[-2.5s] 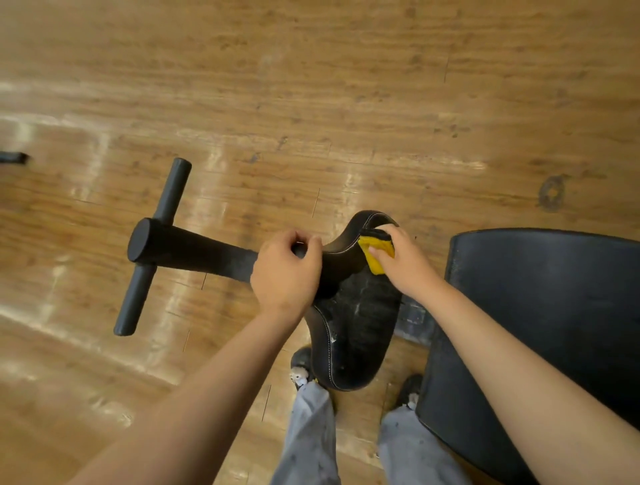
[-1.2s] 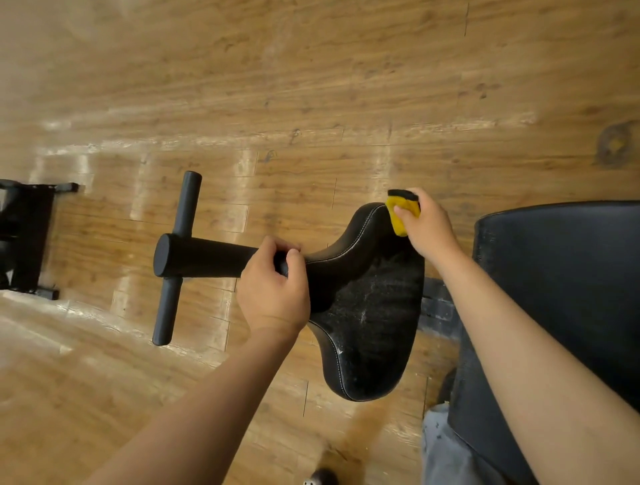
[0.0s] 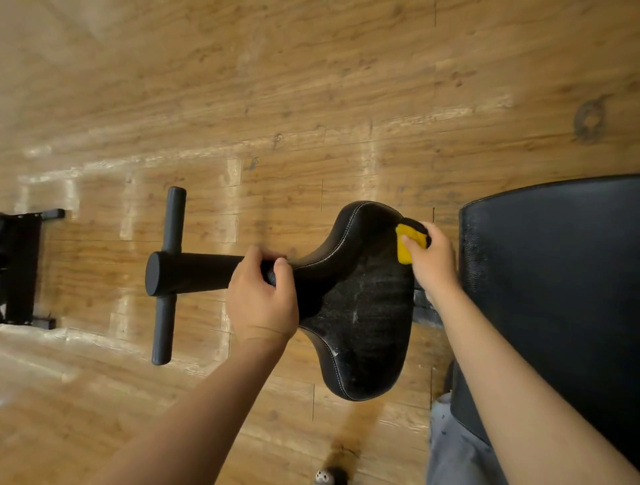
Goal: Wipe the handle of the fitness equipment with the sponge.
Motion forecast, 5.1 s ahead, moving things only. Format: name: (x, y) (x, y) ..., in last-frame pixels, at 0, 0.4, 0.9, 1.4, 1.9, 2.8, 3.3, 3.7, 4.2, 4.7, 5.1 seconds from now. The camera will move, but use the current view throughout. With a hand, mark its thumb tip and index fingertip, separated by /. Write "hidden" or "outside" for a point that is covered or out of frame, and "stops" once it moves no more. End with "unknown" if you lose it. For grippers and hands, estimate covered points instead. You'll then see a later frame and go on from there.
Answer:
yellow and black sponge: (411, 241) (415, 246) (398, 259) (387, 271) (370, 310) (315, 335) (352, 383) (391, 379) (405, 373) (395, 357) (370, 352)
left hand: (279, 258)/(285, 261) (279, 259)/(286, 261) (281, 259)/(287, 261) (282, 255)/(287, 265) (279, 259)/(283, 275) (267, 256)/(283, 266) (267, 257)/(282, 264) (269, 263)/(282, 264) (266, 261)/(282, 262) stops
right hand: (404, 234)/(412, 222) (411, 241)/(417, 233) (393, 254)/(402, 241) (380, 263)/(392, 246) (366, 301)/(387, 282) (308, 331)/(331, 317) (349, 380)/(366, 369) (391, 373)/(412, 361) (402, 367)/(410, 356) (392, 349)/(405, 338) (367, 348)/(381, 333)

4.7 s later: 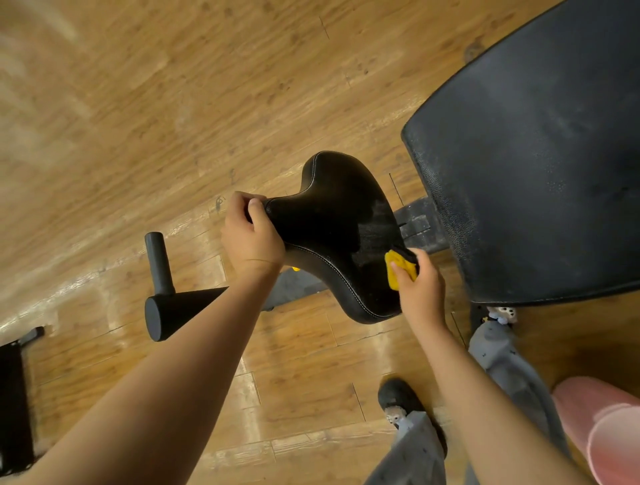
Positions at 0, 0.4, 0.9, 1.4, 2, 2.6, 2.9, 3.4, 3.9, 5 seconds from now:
yellow and black sponge: (400, 268) (375, 267) (398, 236) (392, 266) (395, 213) (375, 198) (405, 214) (319, 190) (344, 269) (419, 439)
left hand: (251, 203)/(264, 204) (252, 202)/(265, 202) (254, 202)/(267, 202) (253, 202)/(266, 202) (254, 203)/(266, 203) (253, 204)/(267, 204) (249, 206)/(265, 202) (242, 216)/(256, 206) (238, 218)/(254, 206) (294, 394)/(310, 382)
right hand: (394, 261)/(401, 250) (371, 263)/(377, 247) (393, 229)/(400, 219) (386, 262)/(392, 248) (386, 207)/(395, 203) (366, 192)/(374, 182) (396, 208)/(405, 204) (305, 182)/(312, 164) (338, 274)/(340, 252) (400, 431)/(432, 416)

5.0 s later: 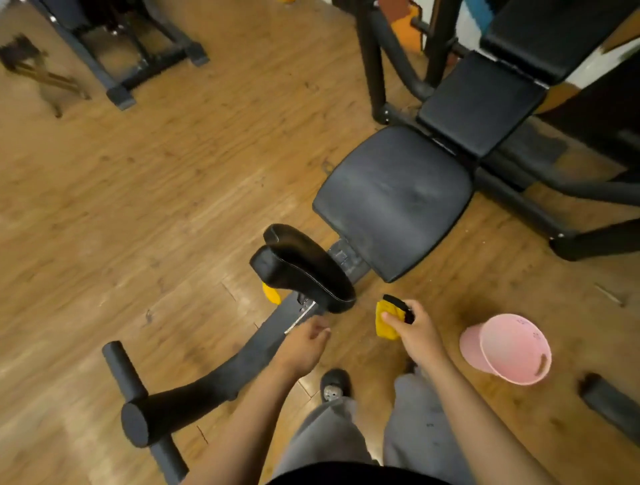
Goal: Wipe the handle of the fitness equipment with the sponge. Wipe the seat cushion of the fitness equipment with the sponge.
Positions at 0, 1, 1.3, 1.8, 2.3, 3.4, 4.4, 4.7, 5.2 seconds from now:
yellow and black sponge: (392, 317) outside outside outside hidden outside outside outside outside
left hand: (327, 326)/(330, 324) outside outside outside outside outside outside outside outside
right hand: (383, 315)/(392, 306) outside outside outside unknown

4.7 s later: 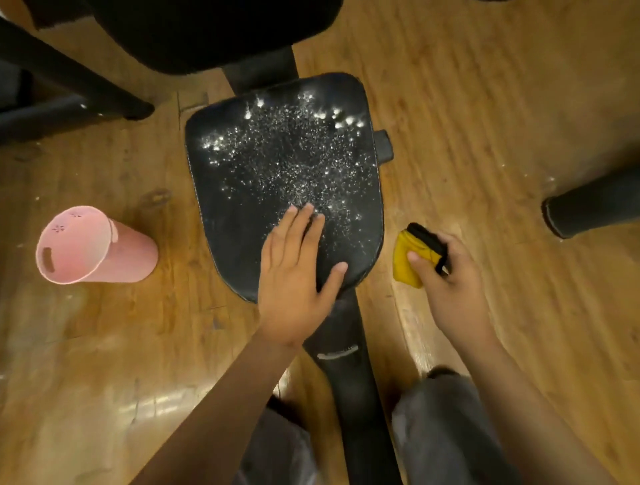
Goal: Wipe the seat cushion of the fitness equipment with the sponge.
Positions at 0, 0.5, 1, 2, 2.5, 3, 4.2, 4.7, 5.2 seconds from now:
yellow and black sponge: (418, 255) (401, 215) (399, 221) (391, 255) (389, 181) (385, 151) (361, 76) (377, 125) (370, 291)
left hand: (341, 257)/(317, 216) (346, 256)/(313, 222) (347, 262)/(324, 231) (345, 262)/(322, 234) (344, 262)/(324, 236) (341, 260)/(328, 238) (337, 257)/(330, 239) (337, 258)/(324, 237) (340, 259)/(324, 239)
right hand: (413, 252)/(417, 231) (391, 212)/(394, 200) (389, 221)/(391, 202) (390, 250)/(391, 232) (390, 174)/(388, 163) (385, 145)/(383, 134) (363, 67)/(361, 53) (379, 120)/(376, 105) (366, 294)/(372, 271)

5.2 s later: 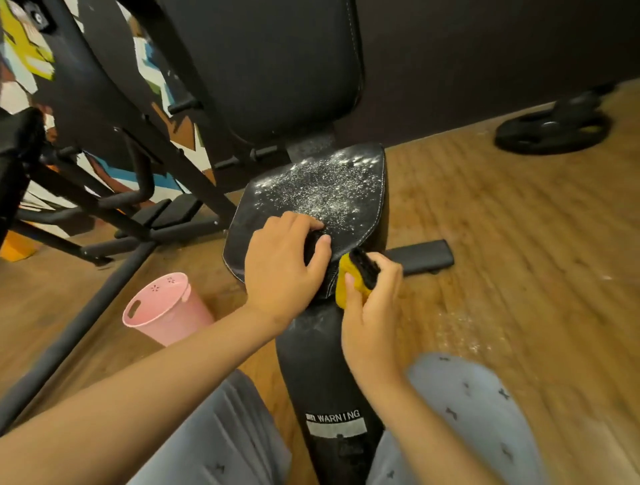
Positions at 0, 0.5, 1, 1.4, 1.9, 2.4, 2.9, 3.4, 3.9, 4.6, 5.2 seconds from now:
yellow and black sponge: (356, 277) (335, 299) (319, 295) (307, 303) (297, 309) (243, 316) (275, 306) (287, 312) (257, 309) (227, 279) (219, 287)
left hand: (324, 234)/(318, 228) (259, 267)/(255, 248) (260, 271)/(252, 246) (258, 271)/(252, 245) (238, 298)/(239, 291) (267, 315)/(254, 297) (292, 302)/(274, 302) (307, 306)/(284, 316) (273, 299)/(255, 288) (246, 268)/(221, 270) (225, 274)/(214, 274)
right hand: (349, 276)/(360, 254) (326, 292)/(345, 278) (311, 290)/(327, 270) (301, 301)/(310, 279) (283, 305)/(296, 287) (258, 348)/(246, 308) (329, 235)/(320, 227) (332, 235)/(320, 229) (329, 236)/(319, 232) (330, 237)/(318, 233) (294, 229)/(289, 230)

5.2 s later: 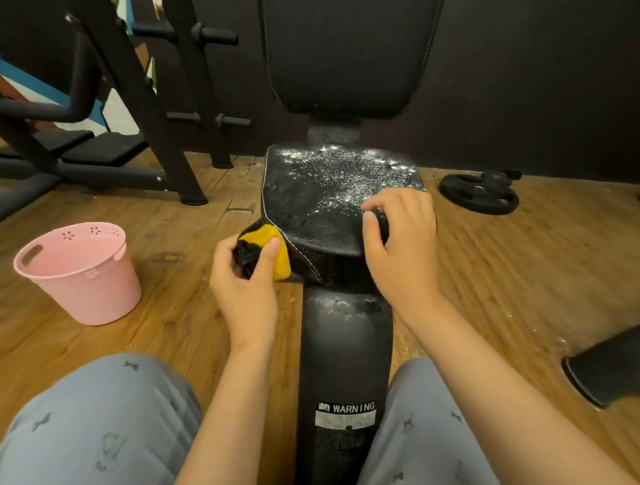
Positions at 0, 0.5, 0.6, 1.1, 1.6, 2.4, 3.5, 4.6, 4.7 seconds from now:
yellow and black sponge: (262, 251) (283, 279) (253, 241) (265, 261) (257, 254) (250, 235) (258, 187) (256, 180) (256, 196)
left hand: (273, 238)/(259, 235) (294, 266)/(279, 257) (267, 227)/(256, 222) (271, 245)/(270, 244) (261, 242)/(263, 229) (256, 227)/(254, 211) (258, 180)/(258, 172) (257, 167)/(262, 164) (259, 184)/(263, 179)
right hand: (372, 211)/(365, 210) (353, 201)/(350, 210) (353, 201)/(349, 211) (331, 211)/(332, 208) (332, 203)/(328, 208) (322, 195)/(325, 207) (324, 197)/(327, 207) (342, 179)/(336, 192) (344, 178)/(336, 188)

